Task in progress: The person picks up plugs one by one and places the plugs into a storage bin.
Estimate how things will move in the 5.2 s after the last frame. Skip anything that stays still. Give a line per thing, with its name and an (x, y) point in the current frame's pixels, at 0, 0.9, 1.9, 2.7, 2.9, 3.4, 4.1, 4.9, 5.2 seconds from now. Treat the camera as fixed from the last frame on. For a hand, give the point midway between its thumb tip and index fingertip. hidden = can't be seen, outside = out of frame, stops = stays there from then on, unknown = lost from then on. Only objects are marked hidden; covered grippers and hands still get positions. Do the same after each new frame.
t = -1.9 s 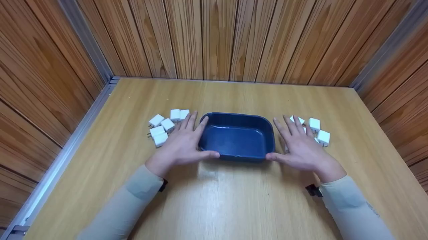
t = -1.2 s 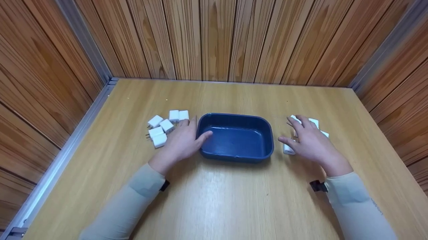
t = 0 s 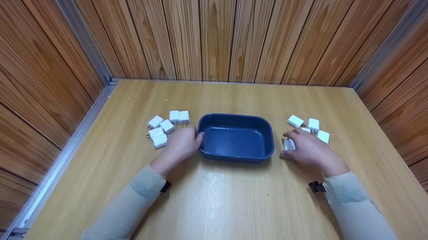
white plug adapter: (289, 145) (289, 146) (288, 144) (284, 133) (278, 131) (257, 134) (237, 137) (220, 139) (215, 141)
right hand: (284, 145) (287, 147) (287, 144) (283, 133) (276, 132) (257, 134) (236, 138) (219, 140) (214, 142)

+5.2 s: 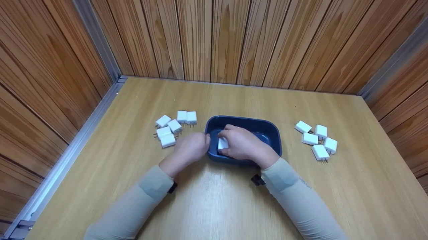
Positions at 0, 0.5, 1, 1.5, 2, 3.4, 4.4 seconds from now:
white plug adapter: (223, 143) (219, 144) (215, 145) stops
right hand: (222, 144) (219, 145) (216, 146) (215, 146) (215, 146) (228, 129) (281, 105)

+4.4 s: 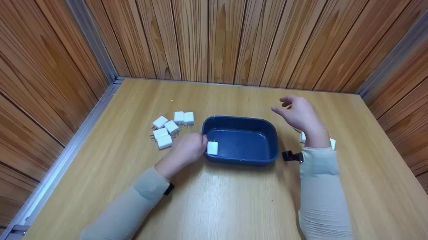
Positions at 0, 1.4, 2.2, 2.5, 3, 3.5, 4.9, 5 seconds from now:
right hand: (279, 105) (296, 127) (297, 130) (296, 130) (297, 130) (297, 131) (282, 106) (278, 105)

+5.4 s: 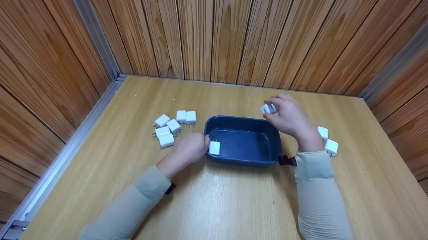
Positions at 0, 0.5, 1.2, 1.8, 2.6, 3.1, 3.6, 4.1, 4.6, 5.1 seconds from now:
white plug adapter: (268, 109) (252, 116) (239, 128) (231, 139) (226, 146) stops
right hand: (268, 109) (251, 118) (238, 129) (231, 140) (226, 146) stops

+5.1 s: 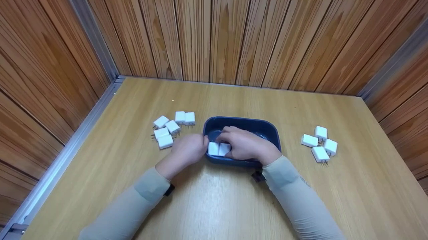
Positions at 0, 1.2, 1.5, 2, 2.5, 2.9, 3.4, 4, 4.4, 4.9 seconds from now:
right hand: (224, 149) (231, 138) (233, 135) (238, 131) (245, 127) (255, 128) (271, 128) (296, 123) (305, 127) (309, 134)

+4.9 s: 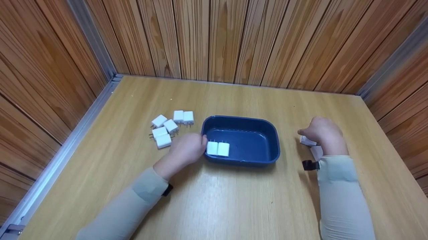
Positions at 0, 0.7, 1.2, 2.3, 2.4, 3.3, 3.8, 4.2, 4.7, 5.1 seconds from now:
white plug adapter: (308, 141) (308, 141) (307, 142) (308, 144) (308, 144) (300, 137) (296, 133) (294, 125) (288, 121) (278, 122)
right hand: (308, 133) (307, 136) (307, 138) (306, 140) (306, 141) (306, 141) (300, 132) (297, 125) (290, 120) (279, 121)

